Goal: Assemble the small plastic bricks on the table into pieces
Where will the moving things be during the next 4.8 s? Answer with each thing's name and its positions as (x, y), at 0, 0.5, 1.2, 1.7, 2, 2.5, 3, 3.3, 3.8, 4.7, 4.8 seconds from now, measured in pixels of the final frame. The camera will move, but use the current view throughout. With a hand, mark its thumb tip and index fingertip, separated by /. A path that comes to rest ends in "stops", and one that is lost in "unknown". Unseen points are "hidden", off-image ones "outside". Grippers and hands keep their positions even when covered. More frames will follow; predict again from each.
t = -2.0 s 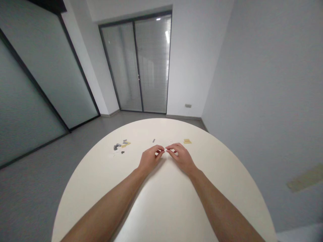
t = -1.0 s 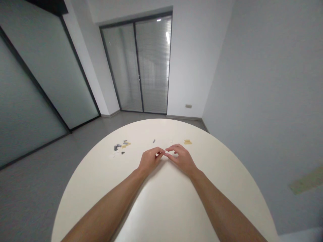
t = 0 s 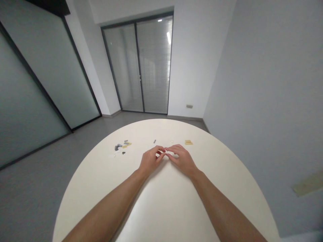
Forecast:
small white brick piece: (166, 151) (166, 151) (172, 150) (173, 150) (168, 146) hidden hidden hidden hidden hidden hidden
left hand: (164, 154)/(165, 152) (164, 153)/(165, 153) (161, 155)/(162, 154) (161, 155)/(163, 155) (161, 155)/(162, 155) (161, 155)/(162, 155) (161, 155)/(162, 155) (157, 153)/(159, 151) (140, 146)/(133, 142) (145, 148)/(144, 144) (146, 149)/(146, 144)
right hand: (167, 154)/(164, 149) (167, 154)/(165, 151) (175, 152)/(172, 150) (175, 151)/(173, 151) (171, 147)/(168, 146) (170, 144)/(168, 143) (170, 144)/(169, 141) (172, 148)/(171, 147) (175, 152)/(172, 151) stops

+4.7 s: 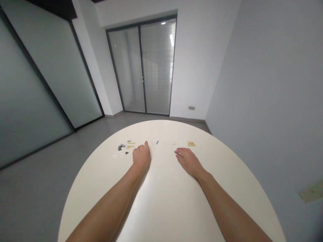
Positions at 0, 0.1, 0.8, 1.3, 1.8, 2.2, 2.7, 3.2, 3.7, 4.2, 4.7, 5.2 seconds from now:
left hand: (148, 148)/(146, 144) (148, 149)/(149, 145) (163, 155)/(166, 153) (166, 159)/(172, 157) (165, 158)/(166, 153) stops
right hand: (178, 155)/(174, 153) (177, 155)/(174, 153) (176, 156)/(173, 155) (173, 159)/(168, 157) (173, 157)/(170, 157) stops

